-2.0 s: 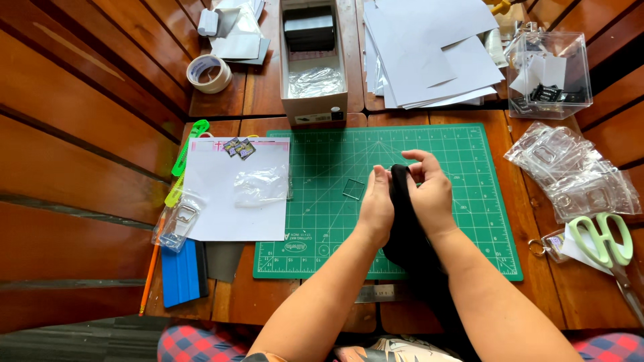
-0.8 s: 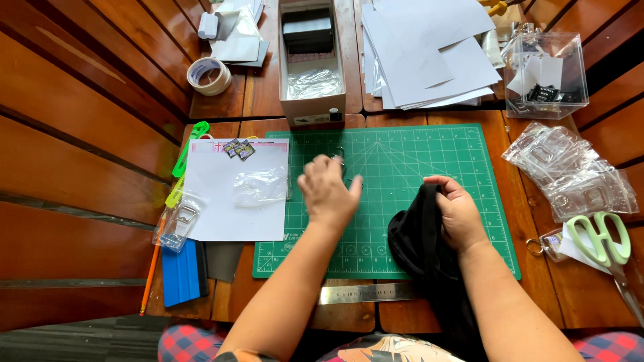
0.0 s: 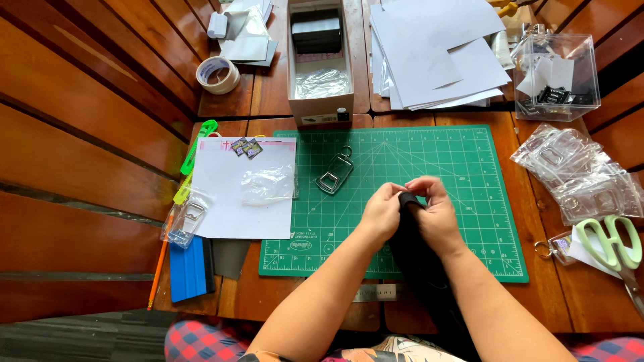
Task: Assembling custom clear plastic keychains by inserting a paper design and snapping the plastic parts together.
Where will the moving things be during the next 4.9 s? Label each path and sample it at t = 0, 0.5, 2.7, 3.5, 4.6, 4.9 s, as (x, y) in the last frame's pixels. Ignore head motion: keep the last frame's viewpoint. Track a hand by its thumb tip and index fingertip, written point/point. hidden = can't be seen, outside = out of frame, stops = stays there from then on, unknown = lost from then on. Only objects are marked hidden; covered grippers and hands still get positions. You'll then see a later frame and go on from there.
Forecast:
small square paper design: (252, 149) (252, 149) (252, 149) (249, 152) (246, 161) (252, 160)
small stack of square paper designs: (241, 147) (241, 147) (241, 147) (237, 150) (242, 160) (245, 159)
left hand: (402, 196)/(406, 198) (393, 183)/(413, 198) outside/(512, 354) (356, 235)/(350, 242) stops
right hand: (406, 201)/(411, 186) (403, 204)/(398, 190) (433, 230)/(404, 199) (255, 157)/(250, 142) (256, 166)/(246, 153) (264, 163)/(262, 158)

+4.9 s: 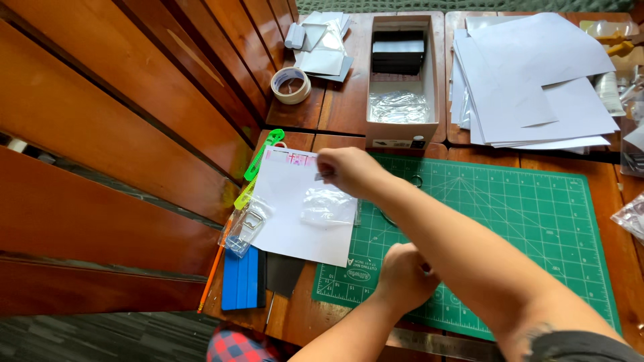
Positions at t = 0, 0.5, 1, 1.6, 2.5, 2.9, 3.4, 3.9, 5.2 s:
clear keychain body with metal opener and ring: (410, 207) (410, 207) (413, 200) (436, 225) (463, 267) (480, 264) (472, 232) (468, 236) (416, 218)
small square paper design: (324, 175) (555, 236) (556, 240) (555, 240) (546, 267) (559, 252) (490, 227) (480, 227) (417, 208)
small stack of square paper designs: (324, 175) (558, 237) (562, 242) stops
left hand: (428, 268)/(419, 275) (446, 243)/(442, 244) (412, 218)/(403, 190) (422, 220)/(436, 203) (457, 265)/(463, 248) (469, 260)/(478, 240) (453, 216)/(471, 207) (455, 221)/(464, 216) (412, 210)/(414, 204)
right hand: (334, 179)/(334, 174) (556, 237)/(549, 221) (545, 245)/(548, 226) (543, 249)/(547, 230) (533, 265)/(541, 261) (545, 253)/(559, 239) (491, 222)/(496, 208) (474, 222)/(483, 214) (459, 230)/(460, 215)

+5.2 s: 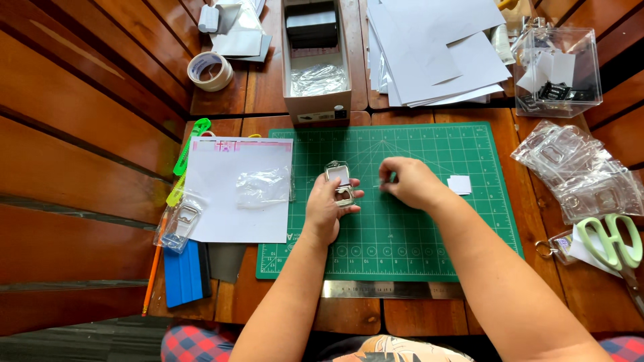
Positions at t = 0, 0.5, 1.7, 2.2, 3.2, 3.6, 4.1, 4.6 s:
clear keychain body with metal opener and ring: (340, 185) (387, 181) (388, 186) (386, 189) (385, 192) (386, 191) (387, 187) (384, 182)
clear square plastic cover: (383, 182) (420, 181) (388, 175) (389, 179) (383, 182) (385, 182) (387, 176) (384, 173)
small square paper design: (338, 175) (386, 171) (387, 175) (387, 179) (383, 182) (385, 182) (387, 176) (384, 173)
left hand: (338, 179)/(340, 173) (386, 179)/(388, 167) (389, 176)/(394, 174) (386, 176)/(393, 175) (400, 181)/(393, 183) (400, 181)/(394, 182) (378, 173)/(388, 168) (378, 175)/(384, 163)
right hand: (382, 190)/(381, 176) (425, 176)/(421, 168) (395, 171)/(398, 169) (397, 170)/(401, 168) (394, 174)/(396, 177) (396, 173)/(397, 176) (397, 188)/(400, 167) (398, 177)/(395, 168)

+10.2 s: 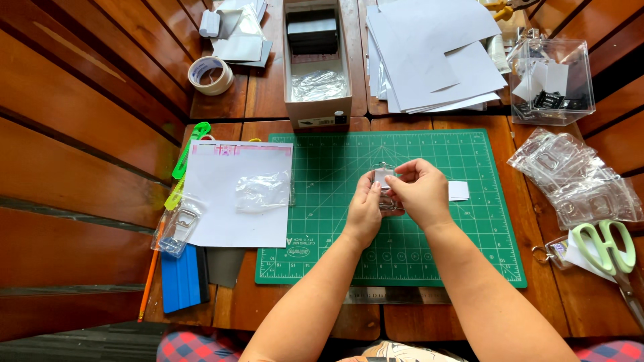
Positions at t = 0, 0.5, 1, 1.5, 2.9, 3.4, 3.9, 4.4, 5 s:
left hand: (376, 183)/(381, 171) (376, 182)/(383, 172) (377, 182)/(384, 172) (378, 183)/(380, 172) (380, 181)/(388, 175) (377, 181)/(384, 178) (396, 189)/(386, 183) (393, 185)/(386, 179) (371, 177)/(384, 169)
right hand: (389, 177)/(396, 171) (394, 177)/(396, 175) (390, 182)/(394, 167) (388, 191)/(394, 178) (392, 179)/(390, 172) (391, 178)/(390, 172) (391, 185)/(392, 170) (396, 178)/(398, 162) (396, 181)/(396, 168)

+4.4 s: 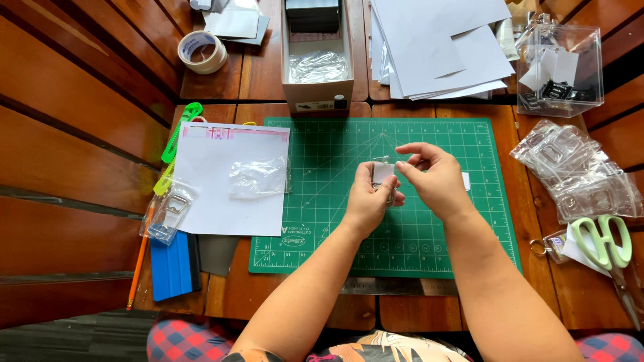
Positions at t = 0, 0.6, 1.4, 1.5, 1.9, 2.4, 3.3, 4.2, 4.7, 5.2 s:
left hand: (393, 175)/(386, 168) (371, 166)/(384, 158) (376, 165)/(383, 160) (378, 166)/(386, 161) (381, 166)/(390, 165) (368, 163)/(380, 161) (373, 167)/(383, 155) (368, 170)/(373, 152) stops
right hand: (397, 167)/(400, 150) (397, 171)/(397, 157) (388, 162)/(390, 154) (384, 160)/(388, 155) (379, 157)/(379, 160) (391, 163)/(394, 152) (381, 164)/(388, 165) (396, 172)/(395, 160) (390, 180)/(388, 172) (384, 179)/(381, 172)

